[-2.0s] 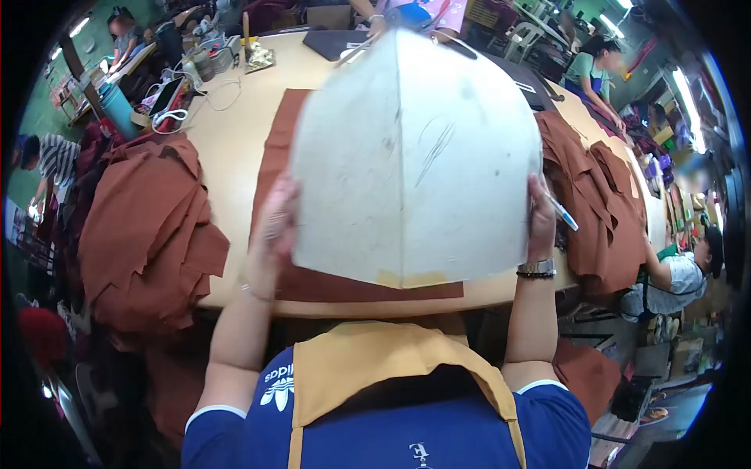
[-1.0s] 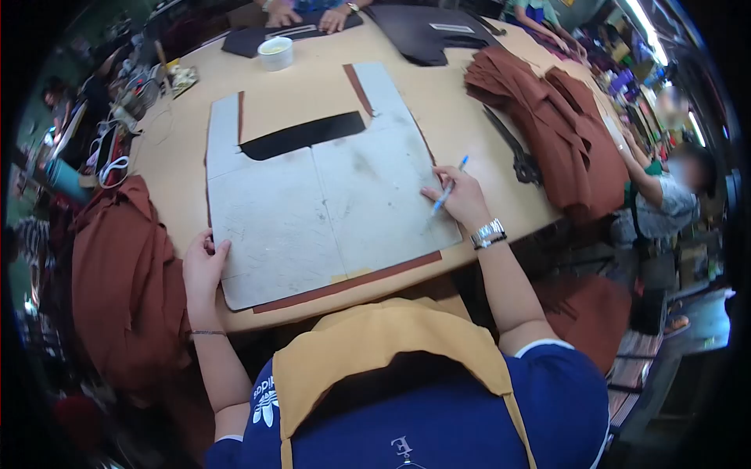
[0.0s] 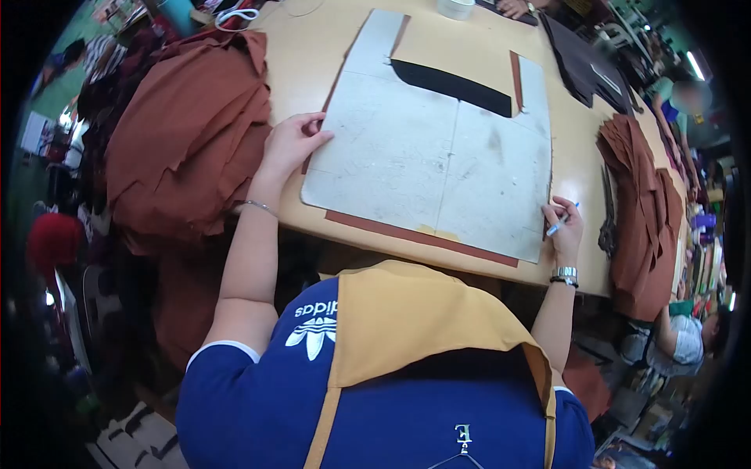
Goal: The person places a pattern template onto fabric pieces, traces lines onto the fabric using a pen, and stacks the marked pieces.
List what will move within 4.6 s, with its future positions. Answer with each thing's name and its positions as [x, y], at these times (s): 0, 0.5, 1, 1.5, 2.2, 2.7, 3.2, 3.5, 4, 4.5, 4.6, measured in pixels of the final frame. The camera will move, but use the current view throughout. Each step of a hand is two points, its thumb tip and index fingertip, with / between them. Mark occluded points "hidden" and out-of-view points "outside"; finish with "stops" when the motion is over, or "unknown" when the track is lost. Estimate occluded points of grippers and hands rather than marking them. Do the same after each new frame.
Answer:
blue ballpoint pen: [562, 219] [582, 222] [511, 118] [490, 111] [443, 60] [420, 58] [490, 78] [556, 128] [550, 125] [552, 180] [555, 202]
left hand: [329, 135]/[322, 118] [365, 113]/[361, 92] [443, 124]/[448, 96] [422, 118]/[413, 91] [423, 116]/[400, 91] [423, 114]/[397, 86] [424, 114]/[404, 89] [424, 115]/[404, 89] [423, 115]/[404, 89] [416, 121]/[409, 93] [390, 136]/[385, 92]
right hand: [544, 207]/[551, 199] [583, 188]/[569, 182] [490, 107]/[490, 104] [468, 104]/[472, 107] [417, 58]/[417, 60] [397, 62]/[400, 62] [465, 68]/[465, 71] [540, 116]/[538, 118] [532, 115]/[533, 119] [553, 159]/[554, 157] [548, 191]/[554, 186]

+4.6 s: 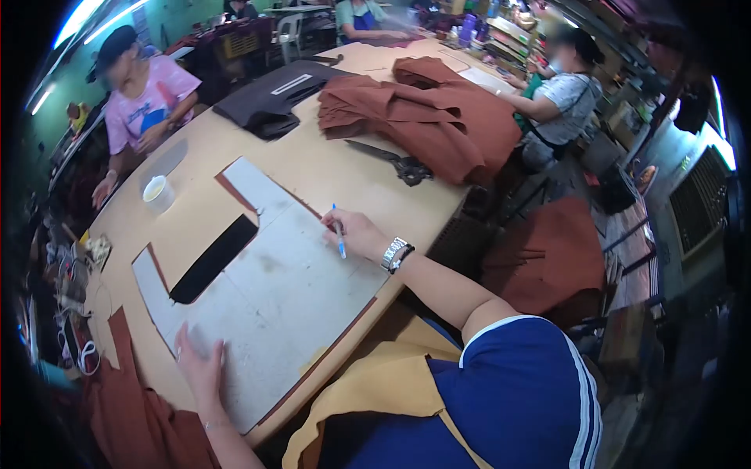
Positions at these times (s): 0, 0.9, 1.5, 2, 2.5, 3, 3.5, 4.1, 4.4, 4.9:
white cardboard pattern template: [270, 295] [356, 138] [366, 136] [369, 142] stops
blue ballpoint pen: [339, 231] [450, 165] [416, 154] [297, 252] [298, 249] [297, 249] [296, 250] [296, 250] [295, 251] [238, 339]
rust-brown fabric piece: [329, 349] [269, 308] [224, 328] hidden hidden outside outside outside outside hidden
rust-brown fabric piece: hidden [139, 436] [139, 436] [139, 436] [139, 436] [139, 436] [139, 436] [133, 426] [130, 423] [170, 368]
left hand: [220, 344]/[187, 324] [205, 353]/[169, 361] [144, 376]/[148, 364] unknown
right hand: [325, 235]/[326, 224] [422, 137]/[421, 128] [383, 143]/[420, 120] [283, 264]/[273, 242] [285, 261]/[274, 242] [284, 261]/[274, 242] [284, 260]/[273, 241] [283, 263]/[274, 242] [284, 262]/[275, 241] [241, 364]/[208, 336]

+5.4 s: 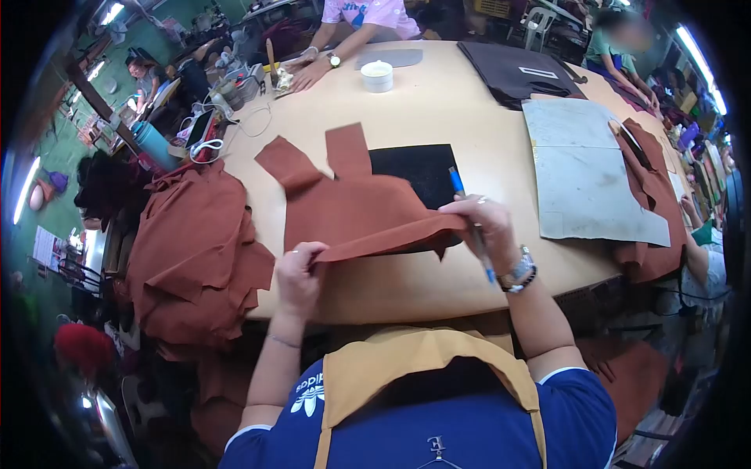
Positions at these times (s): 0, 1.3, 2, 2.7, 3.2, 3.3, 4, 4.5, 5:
white cardboard pattern template: [581, 174] [581, 174] [581, 174] [624, 122] [495, 144] [487, 158] [431, 223] [429, 221] [425, 222]
blue ballpoint pen: [472, 224] [527, 223] [592, 259] [678, 193] [644, 170] [635, 164] [543, 233] [539, 227] [553, 233]
rust-brown fabric piece: [358, 211] [424, 172] [428, 231] [429, 229] [431, 298] stops
left hand: [325, 256]/[324, 250] [354, 230]/[356, 225] [361, 299]/[355, 291] [363, 258]/[341, 241] [352, 177]/[374, 174] [353, 177]/[376, 175] [331, 235]/[319, 220] [331, 234]/[319, 220] [325, 235]/[319, 221]
right hand: [450, 222]/[448, 210] [519, 216]/[517, 206] [589, 238]/[596, 239] [663, 132]/[660, 119] [599, 88]/[568, 72] [593, 105]/[562, 91] [522, 228]/[534, 214] [521, 223]/[533, 211] [536, 223]/[540, 215]

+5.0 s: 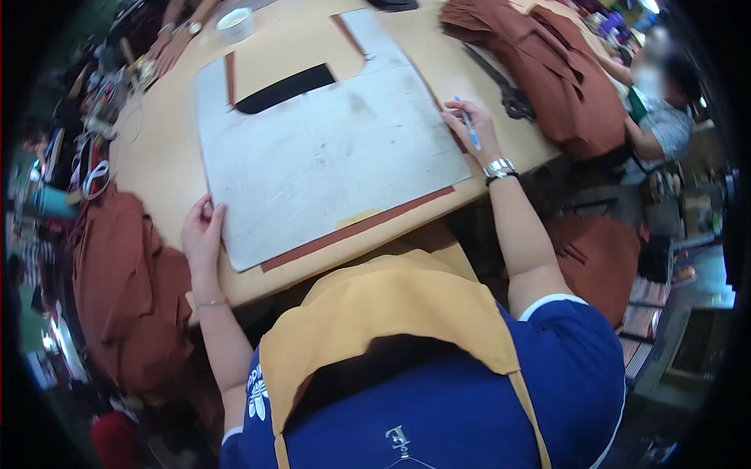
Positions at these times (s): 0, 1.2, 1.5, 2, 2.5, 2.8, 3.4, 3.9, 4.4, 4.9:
blue ballpoint pen: [468, 123] [468, 122] [469, 122] [468, 122] [468, 123] [468, 122] [377, 81] [337, 79] [334, 81] [255, 86]
left hand: [221, 207]/[211, 195] [222, 207]/[212, 199] [221, 208]/[211, 200] [222, 208]/[212, 200] [222, 207]/[212, 199] [218, 205]/[209, 197] [298, 121]/[289, 98] [299, 126]/[287, 101] [279, 142]/[260, 127] [281, 142]/[250, 125]
right hand: [445, 117]/[448, 107] [444, 116]/[447, 104] [444, 116]/[447, 105] [443, 115]/[446, 106] [443, 115]/[446, 104] [443, 114]/[446, 104] [349, 82]/[345, 77] [314, 89]/[317, 87] [314, 89]/[316, 88] [237, 101]/[241, 100]

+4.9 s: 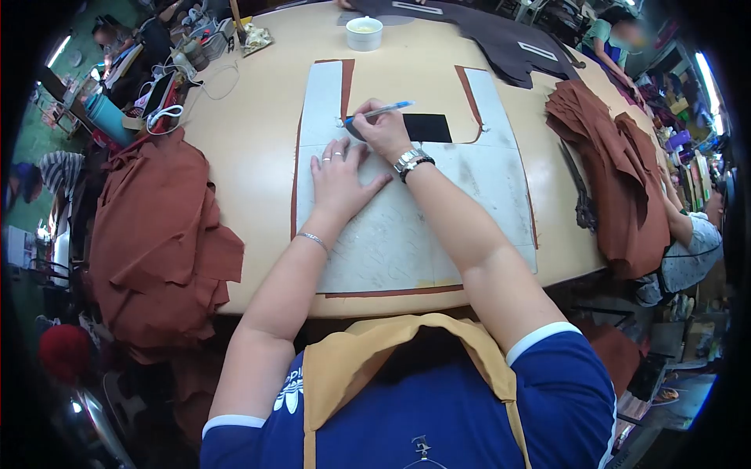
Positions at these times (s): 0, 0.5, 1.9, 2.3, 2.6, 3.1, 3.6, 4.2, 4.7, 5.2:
white cardboard pattern template: [405, 211] [401, 215] [415, 202] [418, 208] [425, 205] [430, 198] [601, 147] [593, 169] stops
blue ballpoint pen: [378, 111] [372, 113] [521, 137] [542, 209] [544, 198] [570, 200] [652, 258] [499, 197] stops
rust-brown fabric piece: [393, 292] [393, 292] [393, 292] [393, 292] [393, 292] [334, 89] [424, 212] [133, 346] [111, 422] [170, 424]
left hand: [387, 179]/[360, 148] [386, 178]/[356, 143] [385, 177]/[362, 148] [378, 197]/[351, 159] [366, 204]/[316, 159] [362, 197]/[305, 157] [338, 185]/[296, 167] [50, 329]/[52, 300] unknown
right hand: [356, 118]/[358, 118] [353, 120]/[355, 120] [505, 128]/[502, 127] [527, 197]/[534, 191] [526, 185]/[533, 176] [536, 187]/[534, 173] [656, 232]/[666, 237] [485, 189]/[488, 173] stops

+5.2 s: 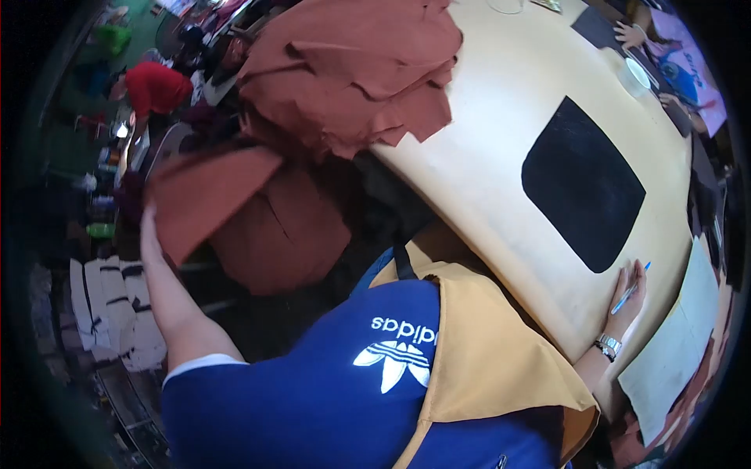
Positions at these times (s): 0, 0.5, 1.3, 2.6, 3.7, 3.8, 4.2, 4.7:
blue ballpoint pen: [630, 288] [630, 288] [628, 237] hidden [647, 328] [665, 299] [683, 231] [691, 237]
rust-brown fabric piece: [211, 193] [280, 213] stops
rust-brown fabric piece: [346, 70] [346, 70] [501, 121] hidden [606, 231] [606, 231] [598, 222] [601, 218]
left hand: [155, 198]/[160, 198] [255, 94]/[237, 76] [603, 211]/[611, 203] [641, 50]/[656, 49] [523, 240]/[534, 214] [521, 250]/[537, 221] [522, 245]/[526, 219] [522, 246]/[525, 220]
right hand: [627, 271]/[639, 261] [627, 272]/[639, 263] [597, 220]/[635, 199] unknown

